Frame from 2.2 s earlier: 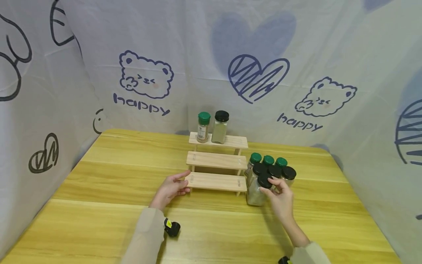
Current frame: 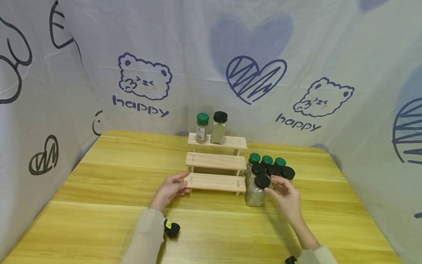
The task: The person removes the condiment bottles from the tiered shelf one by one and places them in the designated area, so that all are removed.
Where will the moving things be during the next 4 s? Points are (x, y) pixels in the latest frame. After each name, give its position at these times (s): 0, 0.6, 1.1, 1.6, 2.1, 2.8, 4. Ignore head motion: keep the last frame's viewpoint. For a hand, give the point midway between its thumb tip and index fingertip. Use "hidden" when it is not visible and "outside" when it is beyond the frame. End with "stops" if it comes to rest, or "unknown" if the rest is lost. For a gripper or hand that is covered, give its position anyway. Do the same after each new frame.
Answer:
right hand: (264, 182) (260, 186) (248, 182) (238, 173) (230, 161) (226, 144) (217, 117)

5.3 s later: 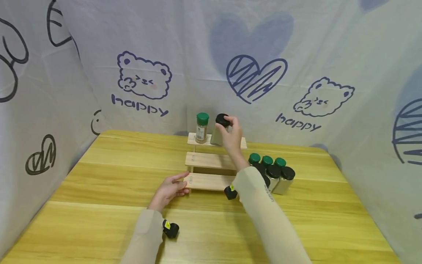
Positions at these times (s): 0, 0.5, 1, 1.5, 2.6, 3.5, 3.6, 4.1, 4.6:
black-capped jar of pale green spice: (220, 130) (221, 132) (225, 138) (226, 146) (232, 163) (241, 182) (243, 185) (249, 197) (262, 207)
right hand: (218, 121) (221, 123) (224, 128) (226, 135) (232, 155) (243, 175) (245, 178) (251, 190) (264, 198)

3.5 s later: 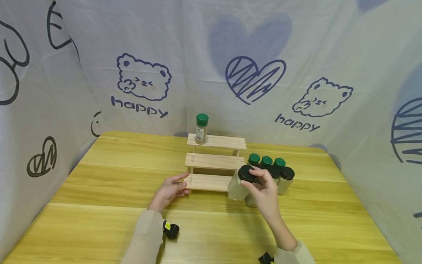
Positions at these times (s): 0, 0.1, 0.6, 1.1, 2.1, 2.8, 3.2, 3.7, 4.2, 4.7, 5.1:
black-capped jar of pale green spice: (241, 183) (242, 185) (248, 198) (261, 207) (278, 199) (274, 195) stops
right hand: (243, 176) (245, 178) (250, 190) (263, 198) (277, 190) (271, 185) (270, 185) (270, 186) (271, 185) (278, 185) (278, 186)

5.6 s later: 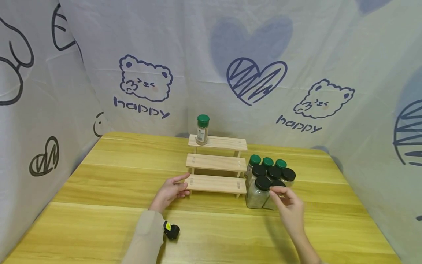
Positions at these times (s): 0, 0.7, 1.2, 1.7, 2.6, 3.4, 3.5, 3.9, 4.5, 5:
green-capped labeled spice bottle: (202, 130) (202, 130) (202, 130) (202, 130) (202, 130) (202, 129) (202, 130) (203, 131) (207, 134) (215, 141)
right hand: (266, 187) (245, 185) (231, 172) (221, 160) (209, 137) (203, 124) (203, 124) (204, 125) (208, 126) (216, 133)

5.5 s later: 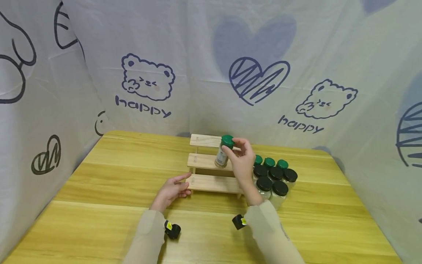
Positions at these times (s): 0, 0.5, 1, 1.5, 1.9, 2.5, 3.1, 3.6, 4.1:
green-capped labeled spice bottle: (224, 152) (228, 161) (232, 171) (239, 182) (251, 190) (267, 200) (285, 207) (291, 200) (290, 198)
right hand: (226, 142) (230, 152) (234, 161) (242, 173) (254, 181) (272, 192) (289, 198) (293, 193) (290, 190)

